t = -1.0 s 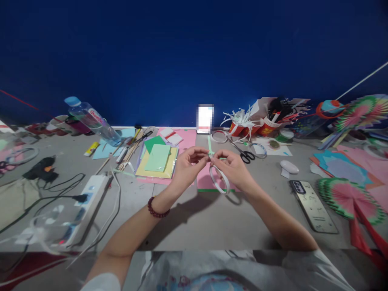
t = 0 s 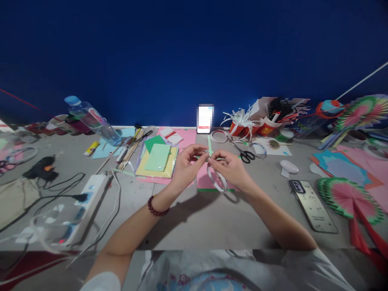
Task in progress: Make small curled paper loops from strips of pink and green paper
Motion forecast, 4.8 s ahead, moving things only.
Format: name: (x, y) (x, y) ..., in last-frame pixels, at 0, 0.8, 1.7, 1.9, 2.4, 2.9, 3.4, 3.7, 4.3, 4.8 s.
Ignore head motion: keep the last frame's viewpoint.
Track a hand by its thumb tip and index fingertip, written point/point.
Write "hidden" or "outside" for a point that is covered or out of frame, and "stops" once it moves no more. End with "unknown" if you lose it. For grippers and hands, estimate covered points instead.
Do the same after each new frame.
left hand: (209, 155)/(208, 150) (208, 153)/(203, 148) (210, 155)/(209, 157) (209, 155)/(208, 159) (207, 154)/(205, 160) (207, 153)/(206, 158) stops

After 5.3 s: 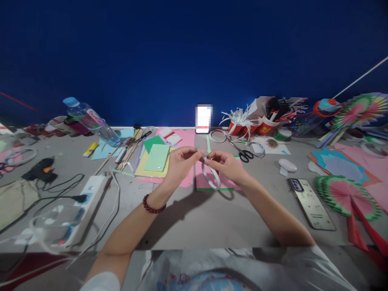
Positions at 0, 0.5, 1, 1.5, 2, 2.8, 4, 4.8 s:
white tape roll: (211, 175) (210, 173) (210, 174) (209, 171) (211, 171) (212, 169) (209, 162) (210, 162)
right hand: (205, 161)/(208, 164) (205, 162)/(207, 162) (206, 163)/(208, 162) (204, 161)/(208, 163) (205, 161)/(208, 162) (206, 161)/(210, 160) (205, 157)/(210, 153) (205, 157)/(209, 154)

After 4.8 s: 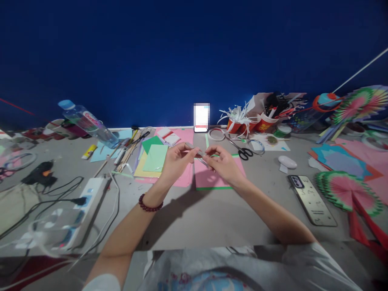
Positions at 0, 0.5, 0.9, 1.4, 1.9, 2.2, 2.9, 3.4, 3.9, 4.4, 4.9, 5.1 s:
white tape roll: (208, 162) (210, 158) (208, 157) (206, 162) (203, 168) (203, 172) (196, 166) (195, 167) (195, 164) stops
black-handled scissors: (240, 150) (240, 150) (240, 150) (240, 150) (240, 150) (239, 149) (241, 151) (241, 156) (216, 184) (209, 187) (207, 184) (205, 184)
short green paper strip with white tape backing: (193, 150) (193, 147) (193, 148) (193, 149) (201, 150) (201, 151) (198, 149) (187, 144) (184, 142) (186, 145) (186, 147) (183, 152)
left hand: (200, 148)/(195, 153) (198, 148)/(195, 151) (204, 155)/(201, 154) (204, 155)/(201, 154) (206, 158)/(202, 162) (207, 160)/(204, 165) (203, 153)/(199, 160) (200, 152)/(200, 150) (197, 149)/(195, 150) (200, 151)/(196, 152) (197, 149)/(199, 149) (196, 149)/(196, 148)
right hand: (203, 156)/(207, 154) (205, 157)/(206, 152) (207, 158)/(206, 152) (204, 159)/(202, 159) (220, 150)/(220, 152) (242, 153)/(242, 153) (244, 154)/(245, 152) (242, 160)/(234, 163) (229, 194)/(213, 202) (221, 196)/(205, 206) (215, 195)/(203, 205) (215, 195)/(202, 205)

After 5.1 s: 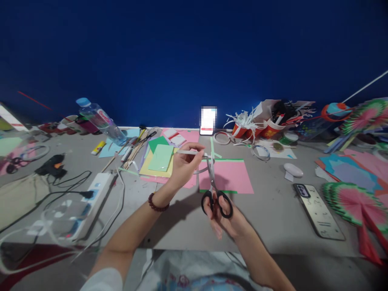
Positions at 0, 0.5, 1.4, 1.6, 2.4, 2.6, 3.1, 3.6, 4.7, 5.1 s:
black-handled scissors: (213, 184) (211, 184) (210, 182) (209, 182) (210, 182) (209, 183) (209, 183) (209, 183) (212, 185) (230, 194)
short green paper strip with white tape backing: (190, 153) (188, 157) (188, 162) (188, 162) (187, 162) (188, 162) (187, 163) (188, 163) (185, 155) (183, 149)
left hand: (204, 151)/(203, 150) (203, 154)/(203, 151) (203, 157)/(204, 154) (203, 157)/(204, 155) (203, 156)/(203, 154) (203, 156)/(203, 155) (202, 157)/(204, 154) (202, 157)/(203, 155) (200, 152)/(197, 148) (197, 149)/(192, 141)
right hand: (220, 197)/(207, 206) (215, 199)/(205, 204) (209, 198)/(205, 200) (209, 198)/(205, 200) (212, 198)/(206, 201) (211, 197)/(206, 200) (212, 198)/(205, 200) (212, 199)/(205, 202) (223, 200)/(205, 208) (227, 211)/(220, 205)

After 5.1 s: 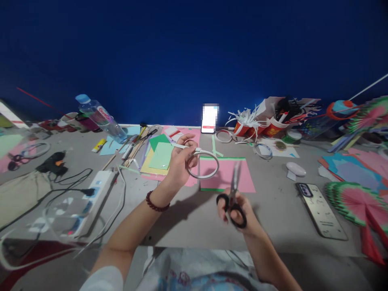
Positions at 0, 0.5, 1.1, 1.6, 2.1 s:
white tape roll: (202, 165) (206, 170) (204, 171) (224, 138) (223, 137)
black-handled scissors: (233, 194) (235, 154) (222, 149) (220, 145) (220, 141)
short green paper strip with white tape backing: (184, 147) (192, 150) (192, 149) (216, 163) (209, 162)
left hand: (198, 147)/(194, 139) (206, 152)/(200, 144) (205, 149)/(199, 142) (213, 175)/(215, 179) (208, 167)/(211, 172)
right hand: (229, 211)/(222, 204) (220, 173)/(218, 161) (212, 165)/(216, 154) (227, 151)/(226, 142) (222, 145)/(222, 142)

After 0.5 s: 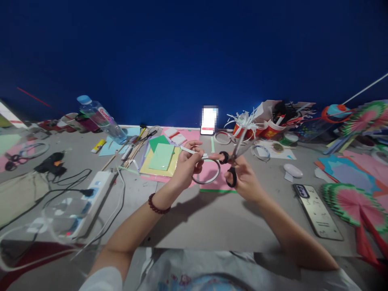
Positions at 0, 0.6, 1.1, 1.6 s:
white tape roll: (206, 171) (204, 172) (223, 139) (222, 139)
black-handled scissors: (234, 155) (221, 150) (219, 146) (219, 143)
short green paper strip with white tape backing: (192, 151) (192, 150) (215, 163) (209, 162)
left hand: (205, 152)/(199, 145) (204, 150)/(199, 143) (213, 175)/(214, 179) (208, 167)/(210, 172)
right hand: (219, 174)/(217, 161) (211, 166)/(215, 155) (226, 152)/(225, 144) (221, 147)/(221, 144)

